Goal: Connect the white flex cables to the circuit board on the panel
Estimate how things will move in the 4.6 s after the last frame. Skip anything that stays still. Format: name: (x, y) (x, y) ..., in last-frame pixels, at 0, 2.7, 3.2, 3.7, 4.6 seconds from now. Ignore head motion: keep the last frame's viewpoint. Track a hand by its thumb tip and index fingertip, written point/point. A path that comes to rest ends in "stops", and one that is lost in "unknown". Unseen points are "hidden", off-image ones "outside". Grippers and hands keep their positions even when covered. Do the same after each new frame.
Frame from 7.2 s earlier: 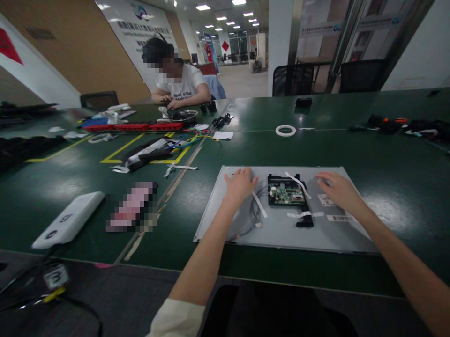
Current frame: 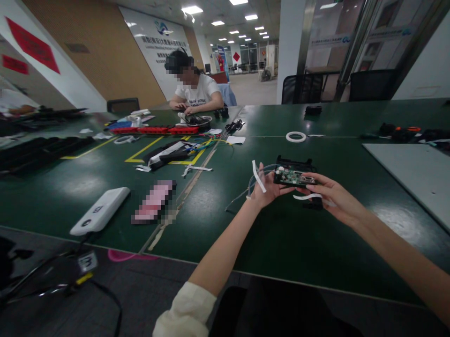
circuit board in black bracket with grey wires: (294, 177) (299, 189) (297, 193) stops
white flat strip: (258, 177) (248, 183) (236, 208) (240, 205) (244, 208)
white flat strip: (307, 197) hidden (312, 221) stops
left hand: (265, 163)/(288, 168) (277, 184)/(285, 181) (280, 181)/(286, 175) (280, 192)/(280, 175) (283, 175)/(294, 185)
right hand: (309, 188)/(303, 175) (259, 189)/(253, 186) (248, 212)/(239, 204) (249, 211)/(240, 206) (401, 182)/(414, 173)

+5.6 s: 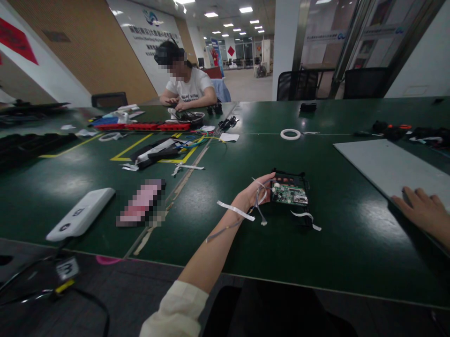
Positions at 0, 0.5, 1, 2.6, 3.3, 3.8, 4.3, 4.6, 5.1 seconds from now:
grey metal display panel: (388, 180) (378, 183) (346, 184) (295, 202) stops
circuit board in black bracket with grey wires: (289, 192) (289, 189) (290, 187) (285, 183) (290, 189) (297, 187) (294, 192) (291, 197) (289, 198)
white flat strip: (307, 216) (309, 213) (311, 209) (306, 203) (310, 210) (318, 207) (316, 210) (313, 214) (310, 214)

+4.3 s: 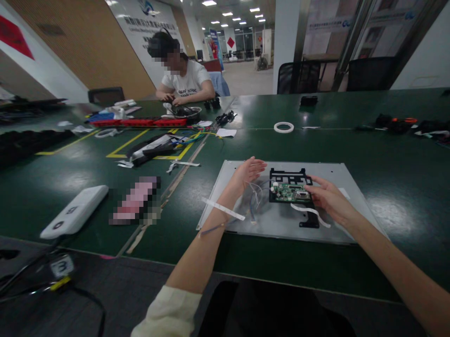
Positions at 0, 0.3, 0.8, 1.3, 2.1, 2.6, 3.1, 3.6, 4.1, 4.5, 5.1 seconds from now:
white flat strip: (224, 209) (222, 208) (230, 213) (232, 213) (233, 212) (233, 214) (232, 216) (232, 217) (234, 218) (286, 179) (293, 179)
white flat strip: (311, 211) (308, 214) (305, 215) stops
left hand: (256, 158)/(264, 163) (256, 159)/(265, 162) (270, 180)/(273, 174) (267, 179)/(273, 177) (268, 178)/(273, 176) (269, 173)/(273, 168) (273, 168)/(276, 168) (270, 166)/(274, 168) (267, 166)/(271, 167) (256, 166)/(262, 165) (274, 176)/(281, 168)
right hand: (304, 187)/(302, 177) (300, 190)/(299, 179) (298, 191)/(298, 180) (300, 195)/(295, 191) (300, 194)/(296, 191) (311, 202)/(308, 205) (309, 213)/(309, 215) (262, 219)/(260, 214) (251, 233)/(249, 223) (299, 193)/(295, 184) (302, 189)/(302, 179)

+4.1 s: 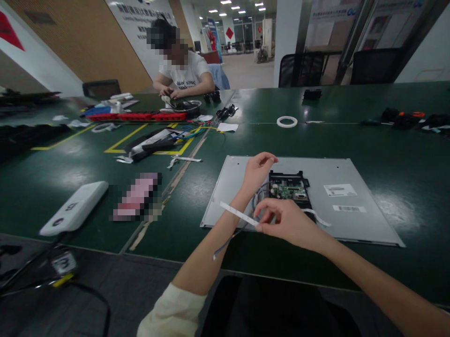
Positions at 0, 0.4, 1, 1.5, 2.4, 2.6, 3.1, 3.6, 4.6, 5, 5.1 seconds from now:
white flat strip: (240, 214) (293, 174) (299, 174) (302, 178) (302, 178) (302, 178) (304, 180) (305, 180) (303, 177) stops
white flat strip: (316, 215) (316, 215) (316, 215) (316, 215) (316, 215) (316, 215) (316, 215) (316, 215) (313, 202) (314, 207) (314, 206)
left hand: (272, 160)/(277, 162) (261, 160)/(266, 160) (279, 171)/(286, 163) (291, 173)/(296, 170) (293, 174)/(298, 173) (293, 175)/(298, 173) (293, 175)/(298, 173) (292, 174)/(295, 171) (316, 203)/(309, 207) (307, 209)/(307, 215) (307, 207)/(304, 213)
right hand: (259, 229)/(256, 219) (308, 188)/(303, 179) (309, 184)/(308, 174) (311, 187)/(309, 177) (311, 188)/(310, 184) (311, 188)/(310, 183) (316, 193)/(312, 183) (313, 201)/(319, 211) (319, 206)/(311, 206) (326, 207)/(321, 209) (326, 207)/(322, 209)

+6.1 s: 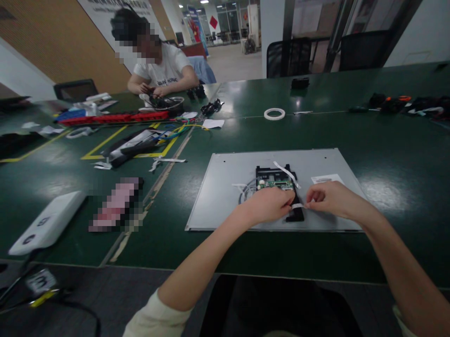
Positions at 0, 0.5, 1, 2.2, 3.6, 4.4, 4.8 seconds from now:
white flat strip: (240, 185) (240, 185) (240, 185) (248, 182) (268, 194) (273, 179) (274, 179)
left hand: (290, 206)/(290, 206) (288, 210)/(284, 211) (285, 209)/(283, 214) (254, 172)/(249, 181) (269, 186)/(264, 184) (264, 160)/(260, 168) (262, 160)/(259, 167)
right hand: (308, 206)/(308, 206) (318, 202)/(315, 200) (315, 198)/(315, 207) (316, 179)/(310, 179) (283, 212)/(270, 197) (285, 195)/(274, 186) (286, 194)/(277, 187)

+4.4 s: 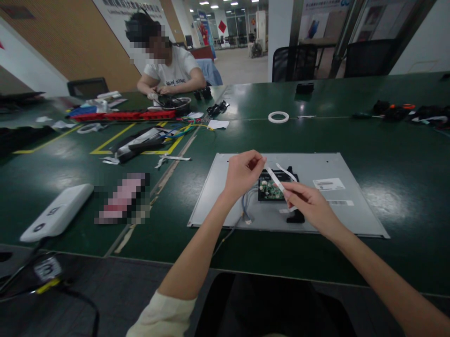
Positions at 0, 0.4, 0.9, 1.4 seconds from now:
white flat strip: (275, 179) (276, 178) (283, 166) (284, 172)
left hand: (267, 160)/(262, 168) (265, 160)/(261, 167) (273, 159)/(273, 162) (286, 174)/(289, 172)
right hand: (286, 195)/(276, 186) (287, 193)/(278, 187) (294, 188)/(287, 180) (297, 186)/(292, 182)

